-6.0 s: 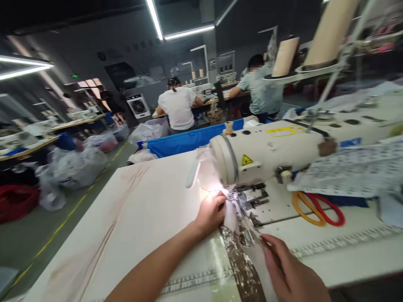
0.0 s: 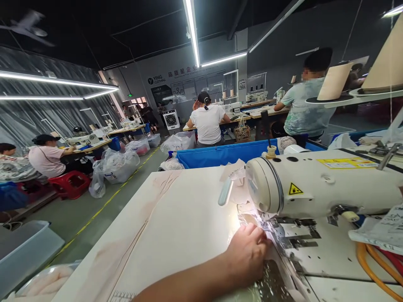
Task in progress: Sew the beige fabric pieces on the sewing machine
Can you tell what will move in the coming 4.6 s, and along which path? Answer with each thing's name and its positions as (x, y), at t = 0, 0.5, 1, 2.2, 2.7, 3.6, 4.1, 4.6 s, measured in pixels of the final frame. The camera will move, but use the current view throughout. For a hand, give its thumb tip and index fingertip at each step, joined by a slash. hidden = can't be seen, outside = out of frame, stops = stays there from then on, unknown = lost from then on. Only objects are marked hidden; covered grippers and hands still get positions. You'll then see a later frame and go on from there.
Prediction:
sheer beige fabric piece: (275, 254) (274, 253) outside (278, 273) (266, 274) (273, 281) (271, 276) (272, 276)
metal tweezers with brown handle: hidden hidden (311, 293) hidden hidden (288, 258) stops
left hand: (261, 256)/(266, 250) (261, 253)/(266, 247) (259, 239)/(269, 240) (258, 250)/(266, 246) (263, 244)/(263, 243) (268, 231)/(265, 238) stops

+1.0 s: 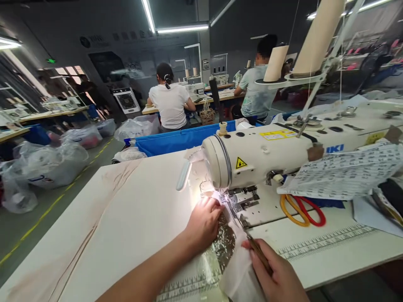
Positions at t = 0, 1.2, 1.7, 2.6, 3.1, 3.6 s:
sheer beige fabric piece: (239, 256) (231, 234) (223, 238) (226, 243) (225, 239) (226, 239)
metal tweezers with brown handle: (252, 242) hidden hidden (238, 221) stops
left hand: (216, 212)/(225, 209) (216, 221)/(222, 215) (221, 214)/(221, 213) (223, 203)/(221, 209) stops

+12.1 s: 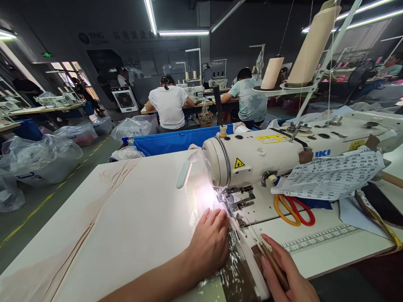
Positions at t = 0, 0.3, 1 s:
sheer beige fabric piece: (242, 246) (243, 246) (225, 220)
metal tweezers with brown handle: (266, 253) (261, 257) (232, 222)
left hand: (226, 238)/(230, 219) (224, 231)/(228, 215) (219, 220)/(224, 218)
right hand: (264, 258)/(259, 235) (258, 258)/(248, 246) (232, 236)/(223, 227)

